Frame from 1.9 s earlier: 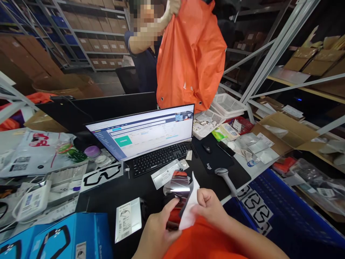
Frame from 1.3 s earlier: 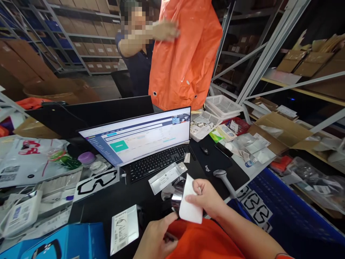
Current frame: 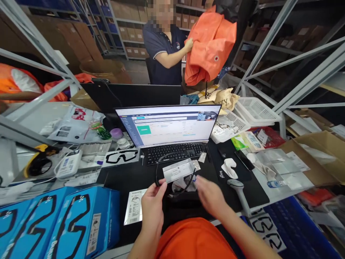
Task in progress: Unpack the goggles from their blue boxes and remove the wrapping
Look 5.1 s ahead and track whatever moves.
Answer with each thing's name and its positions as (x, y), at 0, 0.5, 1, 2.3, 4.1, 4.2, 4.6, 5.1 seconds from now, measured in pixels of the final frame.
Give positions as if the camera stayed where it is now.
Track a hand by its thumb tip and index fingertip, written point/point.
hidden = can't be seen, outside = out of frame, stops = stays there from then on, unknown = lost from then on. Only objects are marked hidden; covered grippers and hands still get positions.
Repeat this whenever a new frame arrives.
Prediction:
mirrored goggles: (177, 183) (183, 181) (188, 192) (190, 204) (227, 201) (228, 199) (231, 192) (226, 211)
gray drawstring pouch: (181, 187) (181, 187) (181, 187) (181, 187) hidden hidden (202, 195) (202, 194)
left hand: (166, 182)/(163, 180) (184, 194)/(182, 178) (172, 193)/(171, 182) (176, 203)/(176, 195) unknown
right hand: (201, 188)/(194, 181) (203, 182)/(194, 176) (210, 188)/(206, 185) (208, 199)/(204, 195) (242, 214)/(237, 209) (244, 213)/(239, 207) (245, 207)/(241, 200) (240, 230)/(235, 224)

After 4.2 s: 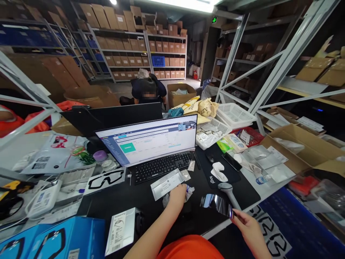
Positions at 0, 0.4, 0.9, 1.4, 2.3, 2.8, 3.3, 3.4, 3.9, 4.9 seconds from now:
mirrored goggles: (217, 204) (216, 195) (212, 216) (212, 208) (205, 217) (196, 206) (189, 209) (187, 211) hidden hidden
gray drawstring pouch: hidden (188, 204) (188, 203) (189, 203) (183, 199) (174, 201) (168, 203) (166, 205) (165, 204) (174, 206)
right hand: (231, 214)/(228, 210) (229, 207)/(227, 202) (225, 233)/(223, 228) (227, 227)/(224, 223) (220, 233)/(214, 230) (207, 210)/(202, 215) (199, 214)/(191, 212) (198, 212)/(189, 211) (178, 208)/(175, 210) (187, 208)/(186, 208)

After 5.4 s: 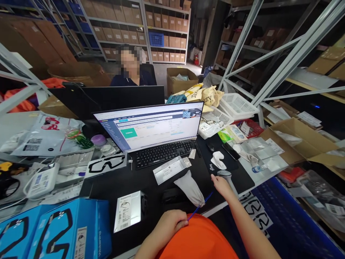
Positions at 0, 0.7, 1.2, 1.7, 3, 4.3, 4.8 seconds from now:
gray drawstring pouch: (190, 189) (187, 183) (182, 192) (170, 210) (176, 202) hidden hidden
black zippered goggle case: (172, 196) (172, 196) (172, 196) (172, 196) (171, 213) hidden hidden
left hand: (188, 220)/(184, 229) (179, 204)/(182, 208) (170, 199)/(171, 195) unknown
right hand: (210, 174)/(210, 180) (190, 190)/(184, 177) (186, 194)/(179, 181) (178, 207)/(172, 203) (182, 216)/(176, 198) unknown

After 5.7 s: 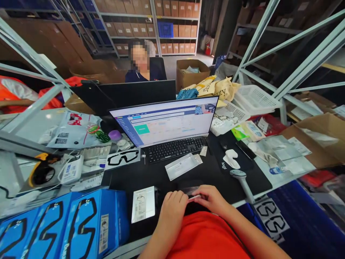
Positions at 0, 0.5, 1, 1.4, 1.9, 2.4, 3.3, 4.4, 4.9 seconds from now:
left hand: (185, 200)/(187, 204) (181, 209)/(181, 196) (178, 213)/(178, 192) (175, 211)/(172, 189) (173, 200)/(174, 198) (174, 200)/(176, 205) (176, 207)/(177, 203) (183, 211)/(184, 192) (184, 211)/(185, 195)
right hand: (195, 200)/(192, 195) (199, 194)/(197, 196) (196, 213)/(186, 186) (200, 204)/(193, 193) (195, 208)/(191, 193) (195, 208)/(190, 193) (196, 207)/(189, 193) (191, 186)/(191, 188) (193, 186)/(189, 186)

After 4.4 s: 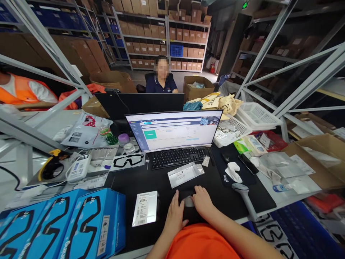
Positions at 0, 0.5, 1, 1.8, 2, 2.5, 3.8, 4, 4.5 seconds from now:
black zippered goggle case: (189, 208) (191, 208) (193, 206) (186, 207) (188, 207) (195, 209) (200, 206) (207, 204) (211, 205)
left hand: (183, 222)/(185, 201) (183, 222)/(186, 205) (184, 222)/(187, 207) (171, 219)/(175, 204) (174, 215)/(176, 217) (198, 210)/(195, 210) (190, 218)/(192, 194) (200, 224)/(200, 190) (204, 227)/(205, 193)
right hand: (192, 196)/(193, 198) (195, 196)/(191, 195) (196, 193)/(193, 194) (197, 216)/(188, 193) (198, 216)/(189, 196) (195, 218)/(186, 201) (214, 192)/(208, 195) (223, 192)/(216, 197) (217, 180)/(213, 181)

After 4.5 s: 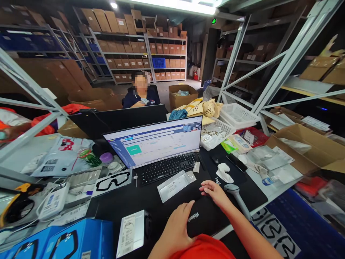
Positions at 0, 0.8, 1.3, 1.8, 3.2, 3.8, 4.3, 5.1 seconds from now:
black zippered goggle case: (200, 214) (198, 199) (196, 200) (187, 208) (181, 210) (200, 208) (195, 214) (195, 213)
white inner box tray: (173, 186) (173, 186) (179, 203) (180, 210) (185, 209) (194, 208) (198, 214) (194, 214)
blue goggle box sleeve: (132, 232) (132, 232) (132, 232) (132, 232) (134, 227) (151, 221) (163, 223) (167, 224)
left hand: (196, 240)/(194, 203) (185, 211)/(178, 190) (171, 218)/(175, 218) (174, 224)/(171, 210) (136, 225)/(117, 216) (133, 229)/(141, 224) (146, 224)/(151, 219) (151, 224)/(150, 215)
right hand: (202, 186)/(201, 188) (207, 192)/(208, 178) (205, 191)/(207, 182) (195, 206)/(198, 196) (188, 225)/(184, 216) (206, 226)/(213, 222) (206, 231)/(204, 222) (202, 205)/(205, 195)

